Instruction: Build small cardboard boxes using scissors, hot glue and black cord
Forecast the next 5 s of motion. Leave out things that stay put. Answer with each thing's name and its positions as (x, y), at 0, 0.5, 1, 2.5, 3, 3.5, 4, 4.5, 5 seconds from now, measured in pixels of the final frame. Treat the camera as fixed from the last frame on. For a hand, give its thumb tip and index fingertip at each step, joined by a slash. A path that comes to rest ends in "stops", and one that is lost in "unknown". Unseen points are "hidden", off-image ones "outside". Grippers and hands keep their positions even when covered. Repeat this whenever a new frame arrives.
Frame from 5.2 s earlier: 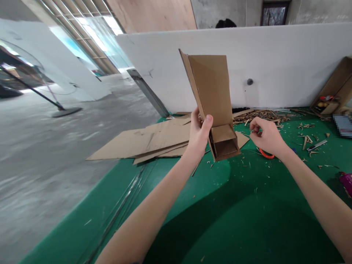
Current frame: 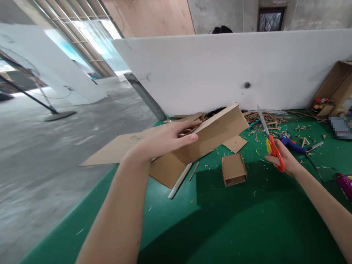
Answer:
large folded cardboard piece: (201, 143) (199, 137) (199, 133) hidden (208, 143) (213, 145) (213, 146) (215, 146) (218, 146)
red and yellow scissors: (271, 143) (265, 150) (264, 149) (265, 151) (266, 152) (269, 151) (267, 152) (268, 151) (271, 152)
left hand: (203, 134)/(202, 122) (195, 129)/(199, 117) (194, 128)/(199, 116) unknown
right hand: (263, 157)/(267, 145) (261, 161)/(262, 147) (261, 162)/(260, 147) (262, 161)/(260, 151) (262, 163)/(261, 142) (263, 158)/(265, 148) (263, 159)/(263, 152) (263, 164)/(261, 147) (265, 155)/(265, 151)

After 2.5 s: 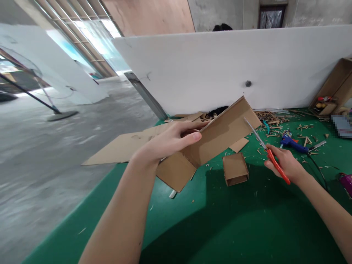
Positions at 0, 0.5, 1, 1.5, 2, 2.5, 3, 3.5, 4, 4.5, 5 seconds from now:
large folded cardboard piece: hidden (210, 142) (215, 144) (215, 145) (217, 145) stops
right hand: (264, 160)/(262, 150) (265, 162)/(263, 141) (265, 157)/(267, 147) (265, 158)/(265, 151) (265, 163)/(263, 146) (267, 154)/(267, 150) (267, 155)/(267, 154) (266, 161)/(263, 149) (265, 157)/(263, 151) (267, 154)/(268, 154) (264, 158)/(265, 152)

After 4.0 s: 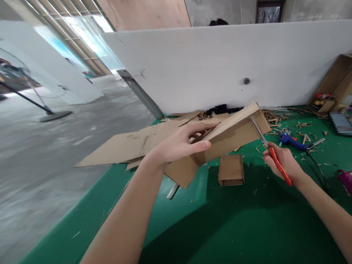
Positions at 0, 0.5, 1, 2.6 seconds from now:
left hand: (215, 141)/(223, 125) (216, 143)/(225, 126) (210, 141)/(223, 126) (201, 145)/(222, 133)

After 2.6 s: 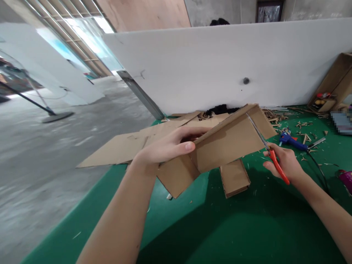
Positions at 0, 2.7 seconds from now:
right hand: (263, 160)/(264, 148) (261, 166)/(261, 158)

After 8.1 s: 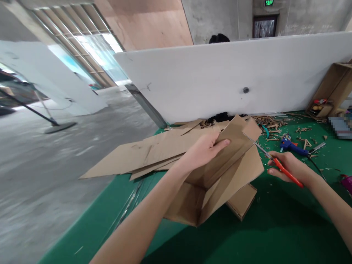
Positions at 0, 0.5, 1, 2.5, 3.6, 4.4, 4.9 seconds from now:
large folded cardboard piece: (216, 176) (218, 181) hidden (217, 189) (222, 197) (240, 119) (215, 135)
red and yellow scissors: (274, 159) (276, 159) (275, 160) (274, 163) (272, 166) (284, 147) (281, 148)
cardboard offcut strip: (252, 129) (246, 122) hidden (252, 128) (263, 151) (263, 151) (258, 155)
right hand: (267, 171)/(265, 162) (268, 168)/(269, 161) (265, 167)/(268, 165) (266, 168)/(265, 165) (264, 166)/(261, 161) (279, 149)/(284, 142) (279, 154)/(286, 146)

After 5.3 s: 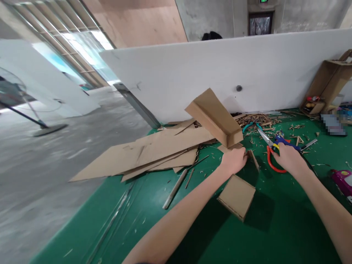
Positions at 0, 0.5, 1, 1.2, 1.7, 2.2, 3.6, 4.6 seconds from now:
large folded cardboard piece: (216, 119) (216, 119) (216, 119) (216, 119) (216, 119) (216, 119) (216, 119) (204, 134)
cardboard offcut strip: (254, 159) (256, 152) (251, 157) (249, 159) (255, 163) (257, 157) hidden (258, 126)
left hand: (245, 155)/(243, 156) (246, 153)/(250, 148) (245, 160)/(245, 163) (248, 163)/(248, 168) (254, 165)/(248, 167) (256, 154)/(251, 159) unknown
right hand: (274, 151)/(278, 147) (257, 156)/(250, 151) (252, 160)/(249, 163) (252, 161)/(251, 167) (254, 161)/(251, 167) (256, 153)/(251, 157) (259, 155)/(258, 139) (244, 142)/(248, 135)

